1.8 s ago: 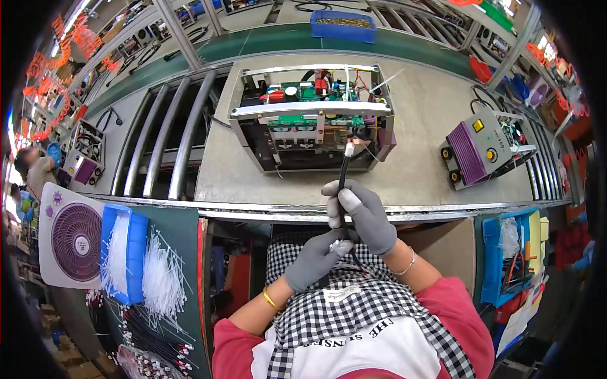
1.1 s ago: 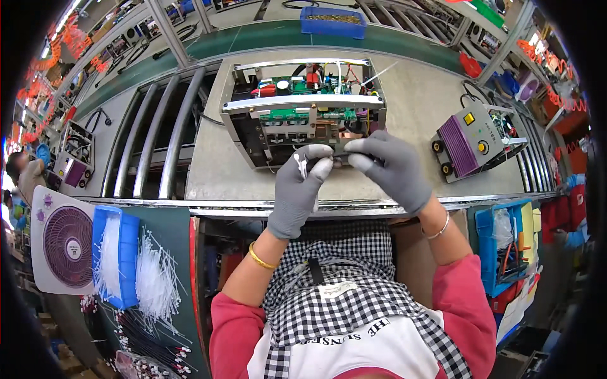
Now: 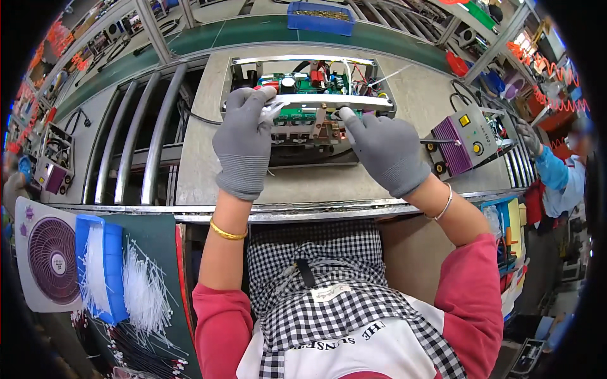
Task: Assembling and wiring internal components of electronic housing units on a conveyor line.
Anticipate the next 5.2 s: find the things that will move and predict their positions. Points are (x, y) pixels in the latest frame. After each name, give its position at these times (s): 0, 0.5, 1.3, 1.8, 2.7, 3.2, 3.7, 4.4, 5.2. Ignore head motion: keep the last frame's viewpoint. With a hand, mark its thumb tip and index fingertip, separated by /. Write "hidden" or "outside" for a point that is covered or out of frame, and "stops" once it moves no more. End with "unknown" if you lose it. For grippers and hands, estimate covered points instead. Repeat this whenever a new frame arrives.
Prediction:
black-sleeved wire with white connectors: (424, 141) (441, 154) (360, 166) (335, 162) (328, 156) (333, 148) (353, 126) (364, 123) (357, 123)
bunch of white zip ties: (271, 112) (321, 112) (353, 181) (328, 188) (325, 181) (328, 167) (332, 155) (338, 141) (342, 134)
left hand: (275, 109)/(275, 91) (310, 115)/(324, 91) (373, 181)/(367, 165) (344, 186)/(335, 175) (330, 176)/(330, 161) (330, 163)/(333, 150) (338, 153)/(332, 144) (359, 129)/(339, 116) (362, 130)/(353, 130)
right hand: (360, 131)/(347, 109) (388, 138)/(378, 112) (365, 203)/(362, 192) (331, 196)/(325, 180) (332, 172)/(332, 156) (346, 151)/(335, 156) (360, 129)/(365, 129) (380, 120)/(394, 95) (380, 119)/(389, 100)

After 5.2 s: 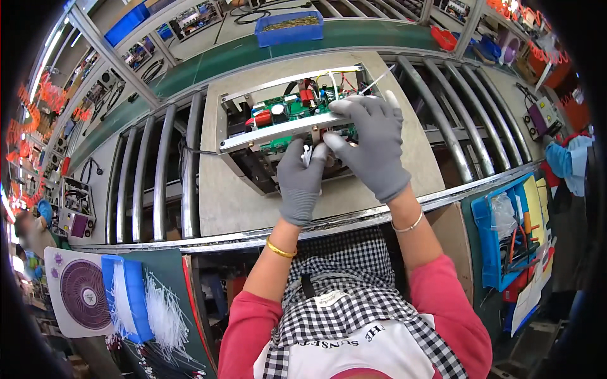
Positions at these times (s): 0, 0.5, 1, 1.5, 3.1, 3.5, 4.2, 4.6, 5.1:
white zip tie: hidden hidden (319, 163) (364, 140) (327, 152) (324, 152) (323, 153) (321, 146) (317, 150)
left hand: (325, 147)/(319, 148) (323, 153)/(308, 139) (321, 150)/(310, 143) (321, 144)/(319, 149) (316, 155)/(314, 143) (320, 155)/(316, 146) (319, 147)/(304, 140) (317, 147)/(301, 139) (314, 152)/(299, 135)
right hand: (336, 133)/(339, 112) (318, 169)/(323, 148) (338, 168)/(338, 159) (389, 151)/(382, 145) (338, 160)/(339, 149) (330, 159)/(334, 149) (333, 170)/(334, 164) (342, 145)/(337, 142) (331, 153)/(322, 150)

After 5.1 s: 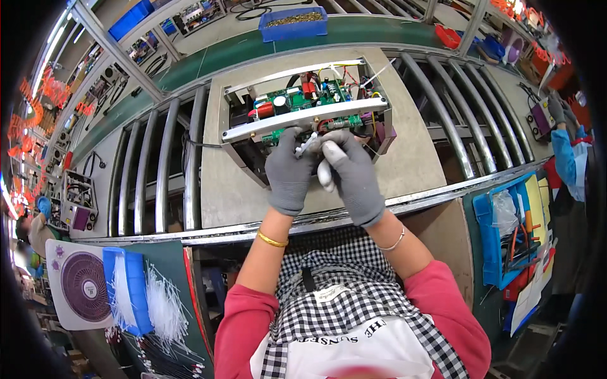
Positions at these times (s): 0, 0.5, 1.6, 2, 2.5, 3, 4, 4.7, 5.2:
bunch of white zip ties: (305, 145) (320, 191) (304, 170) (304, 164) (307, 169) (307, 164) (305, 164) (303, 168) (307, 164)
white zip tie: (321, 140) (321, 154) stops
white zip tie: hidden hidden (357, 137) (354, 143) (340, 151) (352, 146) (348, 150) (316, 158) (319, 158)
left hand: (317, 144)/(302, 127) (324, 193)/(314, 164) (318, 165)/(327, 185) (316, 157)/(326, 180) (320, 164)/(328, 185) (320, 161)/(325, 169) (319, 160)/(322, 166) (317, 171)/(321, 187) (318, 168)/(321, 186)
right hand: (334, 144)/(325, 141) (327, 200)/(325, 189) (363, 148)/(365, 143) (360, 150)/(362, 146) (346, 155)/(349, 149) (340, 150)/(346, 138) (334, 154)/(337, 150) (333, 157)/(335, 148) (330, 165)/(335, 155)

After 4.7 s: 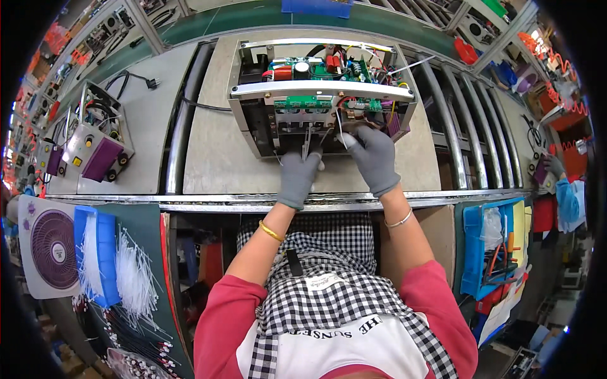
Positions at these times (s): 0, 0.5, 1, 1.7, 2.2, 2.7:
white zip tie: (325, 135) (327, 137) (331, 150) (335, 146) (332, 146) (335, 150)
right hand: (343, 138)/(346, 130) (338, 145)/(345, 137) (344, 148)/(346, 139) (341, 150)/(344, 141) (340, 152)/(342, 142) (343, 154)/(345, 148)

